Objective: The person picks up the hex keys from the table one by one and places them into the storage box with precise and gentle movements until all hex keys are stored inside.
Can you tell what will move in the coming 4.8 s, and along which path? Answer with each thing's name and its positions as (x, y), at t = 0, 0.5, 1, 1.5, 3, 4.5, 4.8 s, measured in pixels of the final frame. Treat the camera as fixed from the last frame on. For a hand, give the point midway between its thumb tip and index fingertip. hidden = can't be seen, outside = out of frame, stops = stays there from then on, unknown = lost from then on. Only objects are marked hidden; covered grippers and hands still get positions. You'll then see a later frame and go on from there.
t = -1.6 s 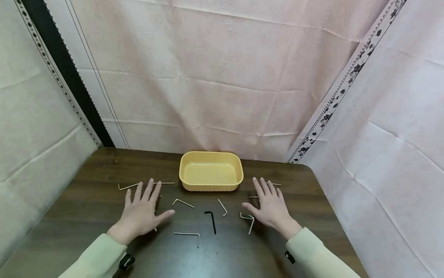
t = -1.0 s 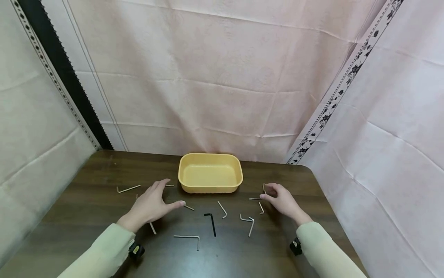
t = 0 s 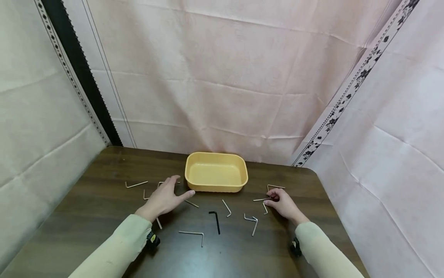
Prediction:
thin silver hex key: (260, 199) (259, 200) (259, 199) (261, 200) (235, 174) (212, 187) (212, 187)
left hand: (183, 184) (188, 178) (188, 175) (185, 175) (182, 179) stops
right hand: (264, 199) (265, 202) (265, 203) (268, 203) (241, 176) (225, 175) (245, 175)

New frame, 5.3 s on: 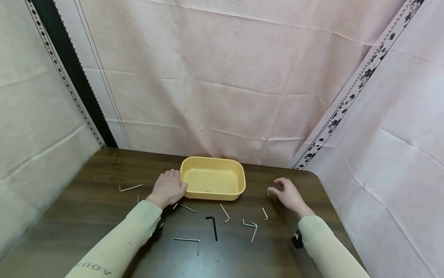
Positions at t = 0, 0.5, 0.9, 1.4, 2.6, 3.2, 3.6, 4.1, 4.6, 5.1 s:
long silver hex key: (268, 192) (268, 192) (272, 189) (273, 192) (237, 175) (217, 178) (214, 180) (213, 183) (218, 189) (218, 189)
right hand: (270, 185) (273, 189) (274, 193) (274, 194) (241, 176) (222, 178) (218, 180) (218, 183) (223, 177) (253, 194)

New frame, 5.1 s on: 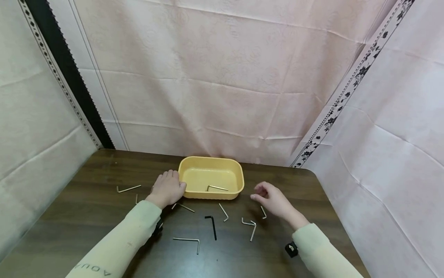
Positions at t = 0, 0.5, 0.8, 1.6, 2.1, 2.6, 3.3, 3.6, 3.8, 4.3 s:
small silver hex key: (264, 213) (264, 213) (263, 212) (261, 207) (250, 185) (233, 178) (219, 179) (219, 180) (221, 186) (225, 191)
right hand: (252, 193) (265, 210) (264, 212) (262, 209) (251, 186) (234, 180) (221, 179) (219, 179) (220, 179) (224, 181)

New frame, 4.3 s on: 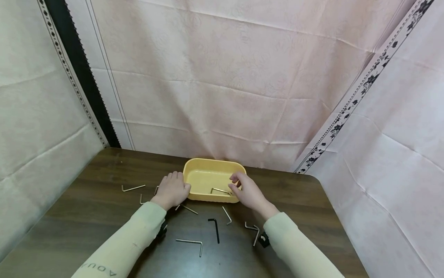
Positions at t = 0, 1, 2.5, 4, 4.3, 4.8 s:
short silver hex key: (250, 227) (250, 227) (250, 207) (221, 182) (221, 182) (221, 187)
right hand: (229, 183) (246, 224) (250, 210) (220, 181) (220, 181) (218, 178)

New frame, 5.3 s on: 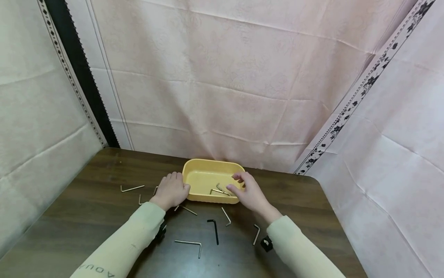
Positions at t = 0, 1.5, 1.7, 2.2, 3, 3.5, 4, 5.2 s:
medium silver hex key: (257, 234) (257, 234) (258, 236) (261, 238) (250, 210) (237, 194) (227, 189) (218, 194)
right hand: (228, 183) (253, 225) (254, 226) (254, 226) (250, 199) (239, 185) (228, 182) (225, 183)

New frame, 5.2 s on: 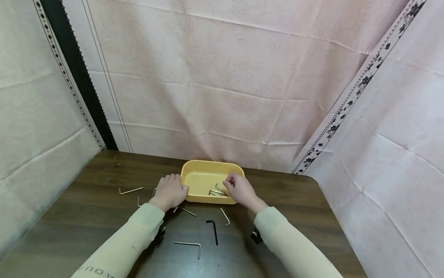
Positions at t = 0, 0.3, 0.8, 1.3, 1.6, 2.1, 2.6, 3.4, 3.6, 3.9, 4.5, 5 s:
silver hex key: (226, 216) (226, 216) (226, 216) (226, 216) (225, 215) (226, 221) (226, 223) (229, 195) (225, 188) (222, 183) (217, 180) (211, 183)
right hand: (224, 183) (226, 186) (228, 204) (227, 216) (226, 217) (229, 223) (231, 223) (232, 197) (230, 191) (226, 186) (220, 182) (216, 184)

